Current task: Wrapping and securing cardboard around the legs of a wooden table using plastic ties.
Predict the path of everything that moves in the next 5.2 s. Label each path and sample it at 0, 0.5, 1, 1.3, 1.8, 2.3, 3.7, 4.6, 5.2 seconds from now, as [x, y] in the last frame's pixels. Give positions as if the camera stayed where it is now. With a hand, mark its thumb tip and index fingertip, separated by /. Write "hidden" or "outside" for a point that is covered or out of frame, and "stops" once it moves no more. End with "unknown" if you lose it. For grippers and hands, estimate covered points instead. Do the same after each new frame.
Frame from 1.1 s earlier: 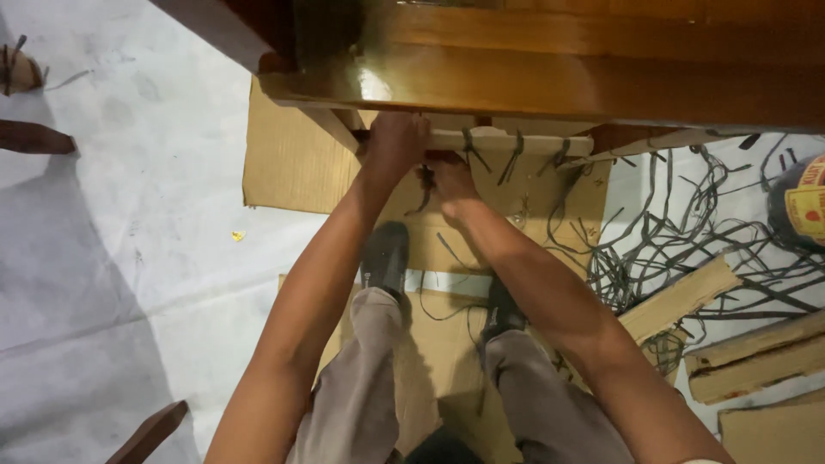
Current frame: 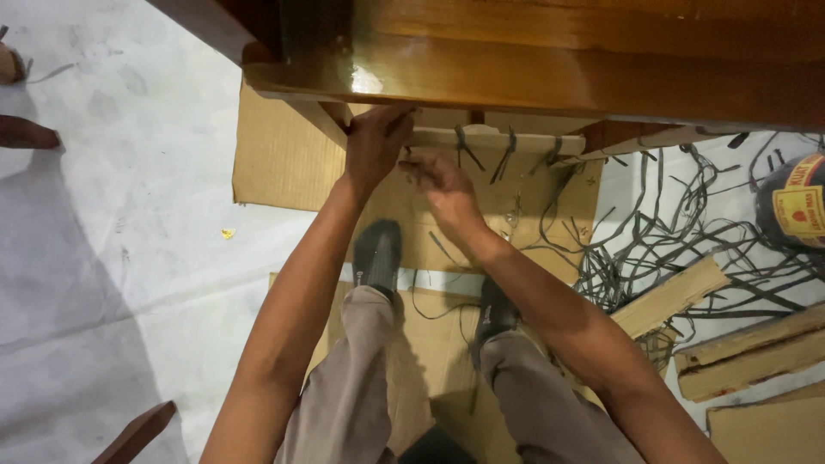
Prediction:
short black plastic tie: [407, 150] [412, 135] [416, 120] [413, 121] [411, 122] [407, 123] [408, 127] [415, 116] [412, 124]
left hand: [411, 117]/[413, 105] [411, 137]/[420, 121] [403, 125]/[403, 114] [402, 121]/[405, 114] [397, 123]/[405, 106] [398, 122]/[396, 117] [395, 114]/[392, 105] [403, 123]/[405, 112] [404, 124]/[405, 115]
right hand: [412, 175]/[407, 156] [417, 146]/[414, 134] [419, 117]/[428, 110] [418, 121]/[420, 116] [419, 125]/[419, 122] [413, 125]/[412, 122] [428, 142]/[421, 140] [416, 119]/[419, 125] [417, 123]/[418, 119]

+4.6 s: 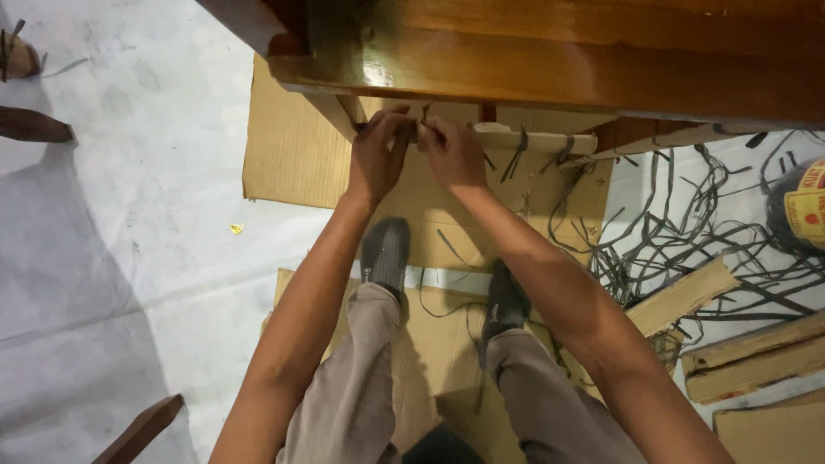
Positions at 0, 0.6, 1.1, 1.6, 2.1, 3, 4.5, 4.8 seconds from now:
short black plastic tie: [419, 122] [416, 129] [413, 129] [414, 129] [415, 130] [416, 129] [416, 149] [416, 150]
right hand: [420, 125]/[422, 131] [420, 129]/[421, 125] [419, 136]/[419, 131] [417, 134]/[420, 127] [418, 135]/[420, 127] [419, 138]/[420, 128] [427, 184]/[426, 175] [458, 212]/[458, 204]

